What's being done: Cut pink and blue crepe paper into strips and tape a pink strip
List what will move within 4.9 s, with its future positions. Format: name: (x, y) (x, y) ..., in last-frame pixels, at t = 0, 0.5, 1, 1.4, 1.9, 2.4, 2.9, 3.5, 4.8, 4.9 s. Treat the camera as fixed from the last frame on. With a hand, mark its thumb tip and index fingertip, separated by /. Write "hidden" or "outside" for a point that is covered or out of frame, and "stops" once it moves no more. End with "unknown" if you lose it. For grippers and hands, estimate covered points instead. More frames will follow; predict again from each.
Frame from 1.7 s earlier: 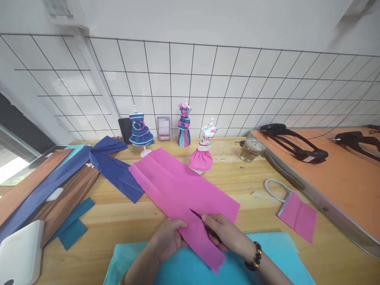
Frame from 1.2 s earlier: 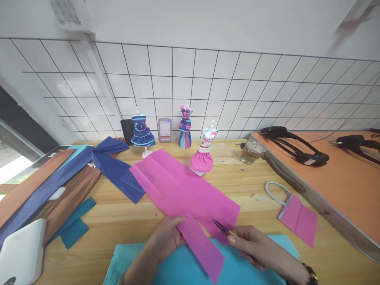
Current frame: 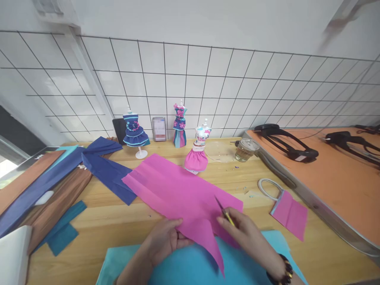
black and yellow thread snips: (226, 214) (217, 228) (213, 221) (212, 231) (205, 224) stops
left hand: (185, 219)/(192, 216) (184, 217)/(191, 209) (183, 216)/(189, 209) (184, 220)/(188, 207) (184, 221)/(190, 209) stops
right hand: (219, 217)/(224, 224) (210, 233)/(222, 238) (212, 222)/(222, 237) (210, 221)/(215, 242) (202, 213)/(207, 234) (199, 211)/(204, 232) (198, 212)/(204, 232) (198, 214)/(205, 232) stops

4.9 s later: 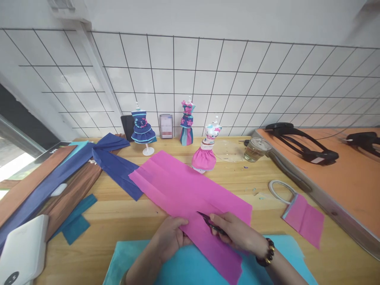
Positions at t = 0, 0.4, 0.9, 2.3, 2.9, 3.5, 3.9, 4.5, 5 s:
black and yellow thread snips: (211, 223) (204, 217) (203, 216) (204, 216) (199, 212) (196, 210) (196, 210) (196, 210) (212, 219)
left hand: (191, 221)/(197, 208) (191, 222)/(198, 210) (191, 222)/(197, 210) (185, 209)/(193, 208) (183, 209)/(190, 205) (183, 209)/(190, 204) (183, 209)/(190, 204) stops
right hand: (209, 212)/(214, 234) (202, 208)/(209, 224) (199, 207)/(208, 226) (199, 209)/(209, 224) (195, 204)/(205, 219) (194, 202)/(202, 218) (193, 203)/(201, 217) (192, 205)/(201, 216) (210, 212)/(222, 230)

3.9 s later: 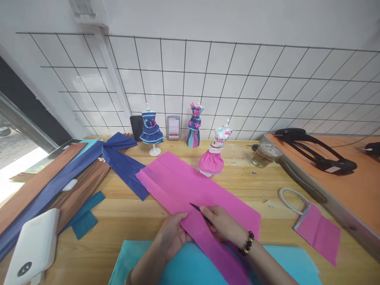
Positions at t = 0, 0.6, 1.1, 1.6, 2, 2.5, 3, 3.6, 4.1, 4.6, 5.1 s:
large pink crepe paper sheet: (197, 202) (197, 202) (198, 203) (201, 206) (209, 208) (212, 209) (213, 212) (211, 210) (212, 208) (208, 207) (207, 208)
black and yellow thread snips: (203, 214) (203, 213) (220, 224) (256, 210) (269, 207) (237, 254) (233, 257) (234, 227) (222, 227) stops
left hand: (189, 212)/(196, 208) (189, 213)/(197, 208) (190, 212)/(198, 210) (183, 206)/(187, 201) (193, 214)/(203, 216) (197, 221)/(209, 236) (189, 226)/(190, 222) (188, 220)/(197, 221) (185, 220)/(195, 221) (180, 219)/(192, 221) (178, 220)/(189, 222)
right hand: (200, 206)/(209, 222) (199, 208)/(208, 221) (218, 217)/(230, 236) (252, 209)/(254, 211) (264, 209)/(266, 213) (232, 257)/(238, 256) (236, 260)/(234, 262) (235, 232)/(228, 225) (222, 222)/(227, 243) (219, 216)/(220, 236) (221, 216)/(226, 238)

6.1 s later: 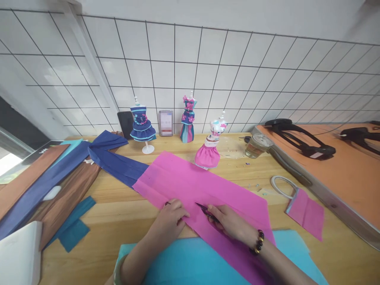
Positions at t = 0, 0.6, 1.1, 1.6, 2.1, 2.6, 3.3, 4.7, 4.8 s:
black and yellow thread snips: (208, 212) (208, 213) (207, 212) (208, 213) (203, 208) (200, 207) (199, 206) (193, 201) (194, 202)
right hand: (207, 204)/(211, 223) (206, 204)/(214, 223) (206, 204)/(214, 223) (207, 205)/(213, 224) (201, 200)/(209, 220) (199, 201)/(208, 217) (199, 202)/(208, 217) (192, 196)/(195, 213) (192, 196)/(195, 214)

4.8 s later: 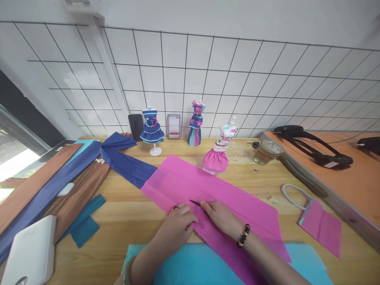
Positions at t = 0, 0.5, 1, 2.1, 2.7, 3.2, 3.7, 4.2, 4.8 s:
large pink crepe paper sheet: (214, 204) (214, 205) (215, 208) (227, 215) stops
black and yellow thread snips: (201, 206) (201, 207) (241, 200) (242, 214) (225, 221) (216, 216) (212, 214) stops
left hand: (188, 223)/(198, 226) (188, 223)/(198, 226) (182, 222)/(196, 216) (194, 226)/(197, 231) (197, 230)/(198, 236) (195, 232)/(197, 238) stops
right hand: (200, 200)/(202, 218) (200, 202)/(204, 219) (237, 203)/(241, 209) (244, 216)/(246, 227) (224, 215)/(221, 230) (214, 210)/(213, 226) (211, 210)/(206, 222) (209, 210)/(206, 222) (208, 211)/(209, 224)

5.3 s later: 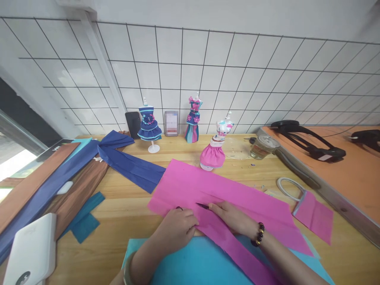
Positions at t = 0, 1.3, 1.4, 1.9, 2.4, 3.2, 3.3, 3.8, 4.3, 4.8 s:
black and yellow thread snips: (209, 207) (199, 205) (199, 205) (199, 206) (198, 205) (192, 203) (192, 204) (192, 205) (205, 206) (231, 206)
left hand: (192, 226)/(197, 230) (195, 227)/(196, 231) (195, 227)/(196, 232) (195, 228)/(196, 231) (195, 228)/(197, 232) (196, 229)/(196, 232) (196, 229)/(196, 232) (196, 230)/(195, 234) (196, 230)/(197, 232) (171, 194)/(170, 194)
right hand: (207, 205)/(203, 213) (198, 200)/(200, 214) (198, 201)/(201, 216) (199, 202)/(207, 217) (198, 200)/(198, 214) (189, 198)/(192, 212) (189, 198)/(192, 213) (190, 199)/(196, 214) (204, 200)/(206, 215) (228, 211)/(235, 219)

